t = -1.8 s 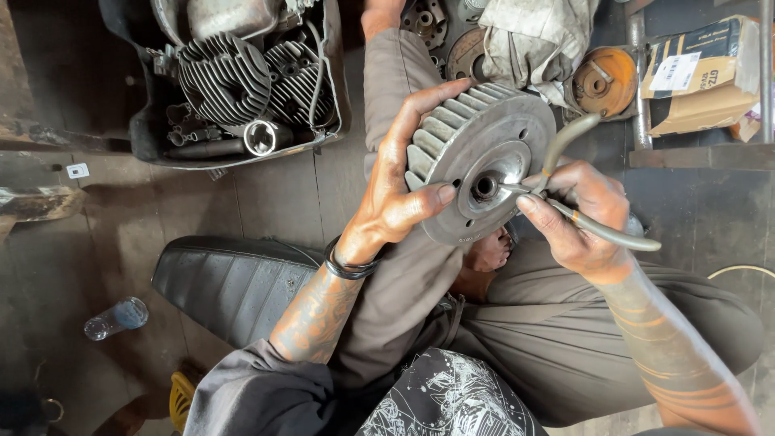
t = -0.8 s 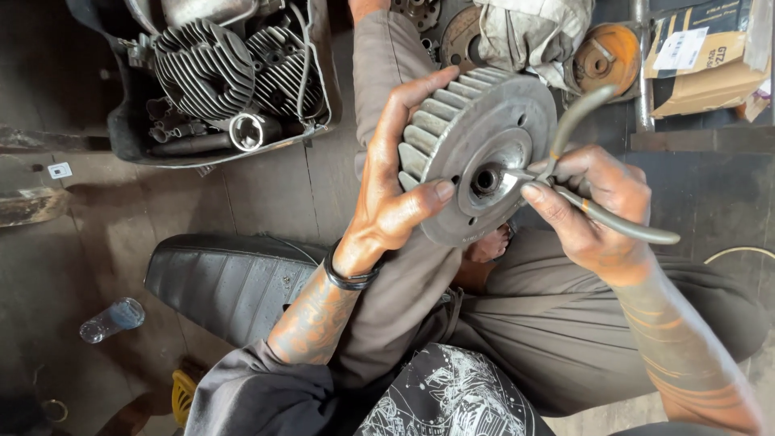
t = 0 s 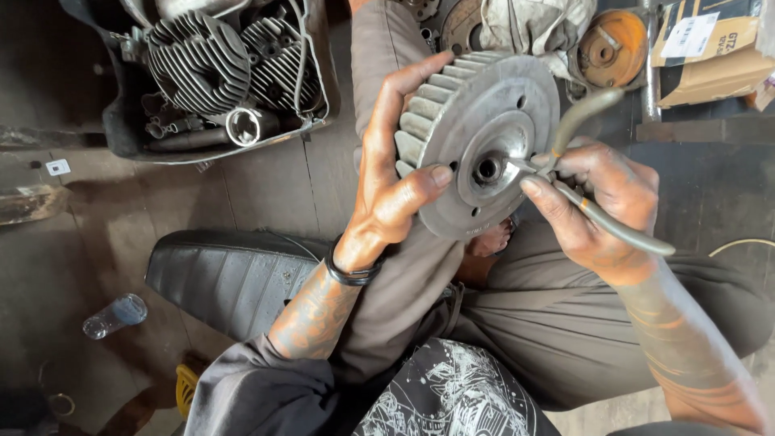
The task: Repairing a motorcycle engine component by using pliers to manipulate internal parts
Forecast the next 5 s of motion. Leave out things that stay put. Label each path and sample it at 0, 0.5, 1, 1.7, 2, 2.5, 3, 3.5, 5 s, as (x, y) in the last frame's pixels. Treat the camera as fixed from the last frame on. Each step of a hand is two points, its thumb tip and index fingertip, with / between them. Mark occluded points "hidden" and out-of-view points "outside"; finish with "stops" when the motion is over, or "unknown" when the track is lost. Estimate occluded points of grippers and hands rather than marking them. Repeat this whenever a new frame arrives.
grey-handled pliers: (556, 176) (556, 175) (558, 174) (556, 180) (555, 173) (555, 172) (558, 171) (558, 170) (562, 161)

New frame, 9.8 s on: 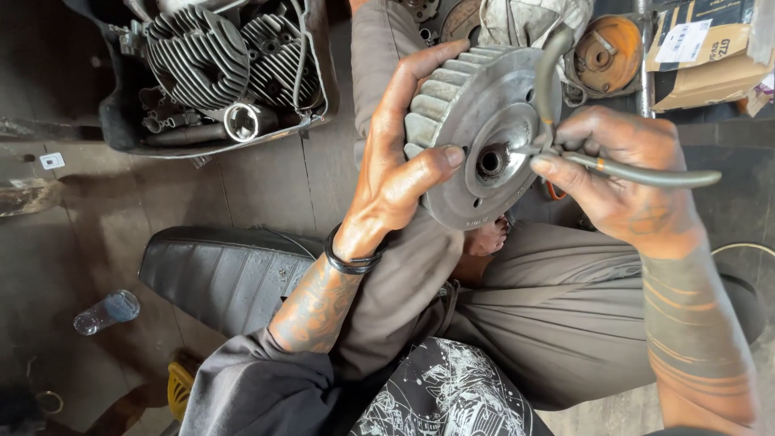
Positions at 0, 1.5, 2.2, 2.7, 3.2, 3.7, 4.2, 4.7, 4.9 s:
round finned metal cylinder head: (484, 137) (481, 138) (477, 139) (550, 266) (657, 406) (594, 281) outside hidden hidden
grey-handled pliers: (558, 151) (561, 149) (673, 116) outside outside outside outside outside outside
left hand: (457, 152)/(460, 47) (452, 156)/(459, 50) (425, 157)/(440, 50) (463, 335)/(493, 140) outside/(586, 275) (567, 337)/(577, 144) outside/(543, 356) unknown
right hand: (534, 159)/(557, 157) (539, 159)/(561, 155) (637, 130)/(630, 126) outside outside outside outside outside outside

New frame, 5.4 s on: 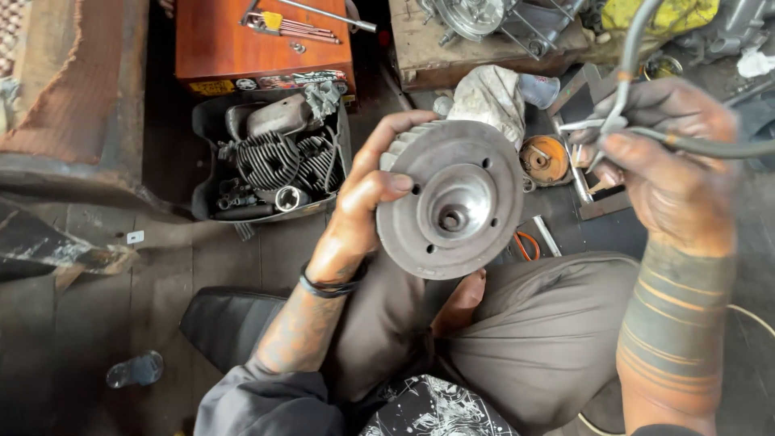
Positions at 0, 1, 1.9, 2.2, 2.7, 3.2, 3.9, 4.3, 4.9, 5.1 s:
round finned metal cylinder head: (449, 199) (536, 184) (521, 188) (523, 190) (521, 192) stops
grey-handled pliers: (621, 124) (564, 259) (540, 248) (535, 252) (528, 260) (518, 264) (522, 250) (517, 257) (518, 254) (517, 250)
left hand: (401, 187)/(433, 119) (521, 178)/(560, 143) (516, 185)/(551, 148) (512, 190)/(554, 152) stops
right hand: (607, 140)/(611, 113) (549, 261)/(560, 250) (531, 251)/(539, 249) (526, 254)/(535, 252) (517, 263)/(533, 259) (508, 265)/(527, 265) (509, 253)/(524, 257) stops

